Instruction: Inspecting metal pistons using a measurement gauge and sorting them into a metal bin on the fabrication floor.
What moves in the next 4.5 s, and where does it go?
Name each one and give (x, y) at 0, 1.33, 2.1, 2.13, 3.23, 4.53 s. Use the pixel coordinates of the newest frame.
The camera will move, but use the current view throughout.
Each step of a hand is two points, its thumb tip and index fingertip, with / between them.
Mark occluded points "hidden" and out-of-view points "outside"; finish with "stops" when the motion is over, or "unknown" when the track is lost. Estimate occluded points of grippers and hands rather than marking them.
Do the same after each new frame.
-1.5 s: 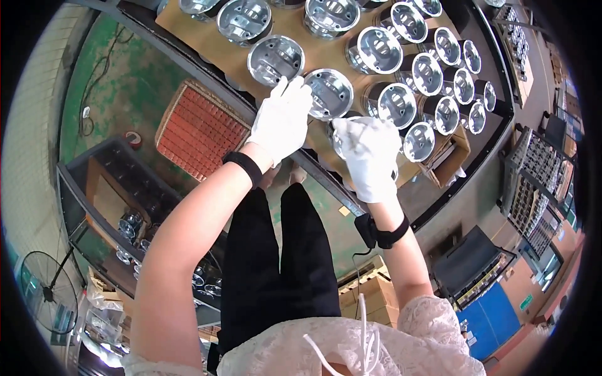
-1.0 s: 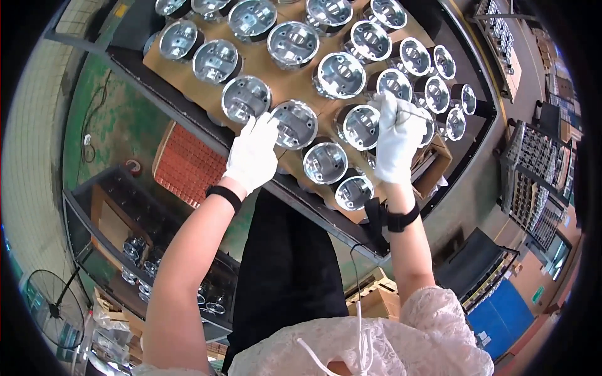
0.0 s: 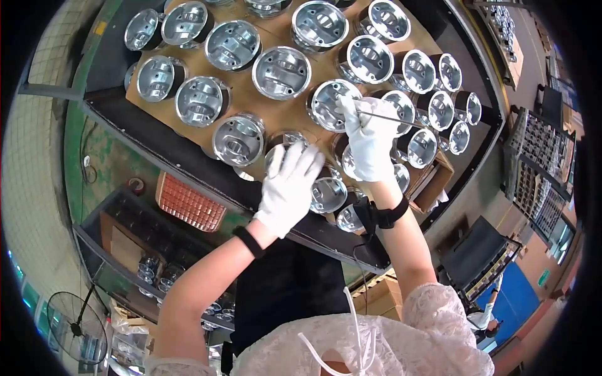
thin metal gauge rod: (386, 118) (447, 107) (430, 76) (433, 74) (457, 41) outside
left hand: (307, 180)/(318, 157) (329, 144)/(341, 117) (364, 113)/(365, 82) (364, 113)/(365, 81) (342, 71)/(344, 40) (327, 67)/(327, 38)
right hand: (339, 107)/(345, 108) (383, 78)/(387, 86) (401, 58)/(404, 77) (403, 56)/(405, 74) (424, 24)/(422, 35) outside

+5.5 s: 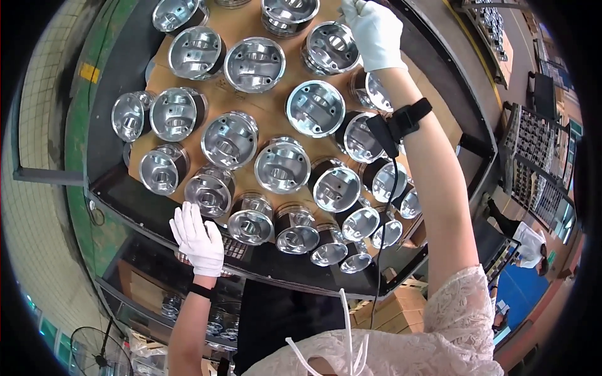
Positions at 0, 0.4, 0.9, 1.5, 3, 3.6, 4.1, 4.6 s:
thin metal gauge rod: (352, 6) (427, 17) (438, 78) (378, 100) (331, 154) (289, 134) (363, 181) (355, 189)
left hand: (206, 224)/(193, 205) (205, 225)/(194, 205) (203, 223)/(192, 205) (203, 221)/(192, 203) (203, 217)/(192, 203) (205, 216)/(193, 204) (206, 218)/(196, 204) (184, 211)/(175, 195)
right hand: (345, 1)/(350, 14) (368, 20)/(372, 28) (378, 69)/(372, 76) (347, 99)/(359, 116) (307, 155)/(320, 162) (262, 135)/(287, 143) (309, 179)/(318, 187) (308, 178)/(318, 195)

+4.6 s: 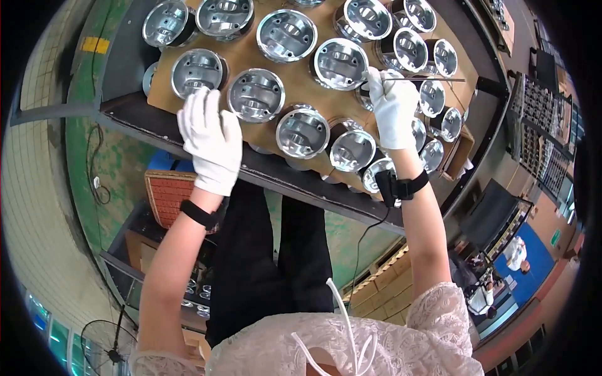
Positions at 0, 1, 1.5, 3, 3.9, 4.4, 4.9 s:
thin metal gauge rod: (412, 80) (374, 149) (365, 155) (330, 123) (357, 192) (343, 195) (297, 141)
left hand: (224, 113)/(215, 91) (200, 94)/(194, 82) (200, 94)/(195, 84) (204, 99)/(200, 87) (154, 90)/(144, 75) (149, 95)/(146, 80) (152, 97)/(151, 80)
right hand: (366, 72)/(376, 90) (358, 138)/(355, 139) (355, 144)/(357, 141) (304, 114)/(313, 128) (336, 168)/(335, 169) (309, 156)/(309, 157) (279, 122)/(278, 122)

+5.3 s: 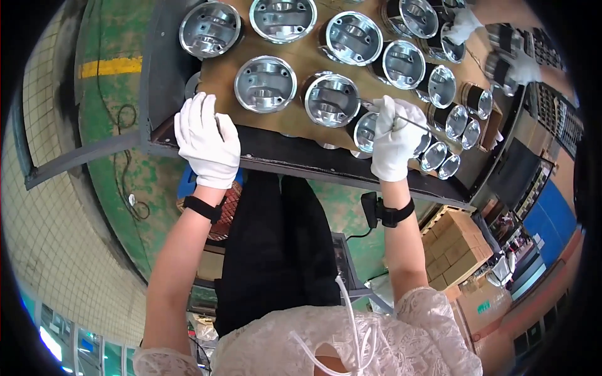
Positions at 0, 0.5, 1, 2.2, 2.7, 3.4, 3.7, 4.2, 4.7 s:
thin metal gauge rod: (409, 121) (410, 111) (401, 125) (441, 79) (440, 71) (460, 12) outside outside outside
left hand: (216, 114)/(210, 95) (217, 117)/(211, 97) (220, 119)/(213, 98) (300, 15)/outside (298, 22)/outside (299, 26)/outside (297, 29)/outside (299, 30)/(294, 1) (305, 33)/(297, 4)
right hand: (377, 100)/(377, 103) (389, 93)/(384, 96) (373, 106)/(370, 107) (400, 58)/(402, 61) (390, 40)/(392, 37) outside outside outside outside

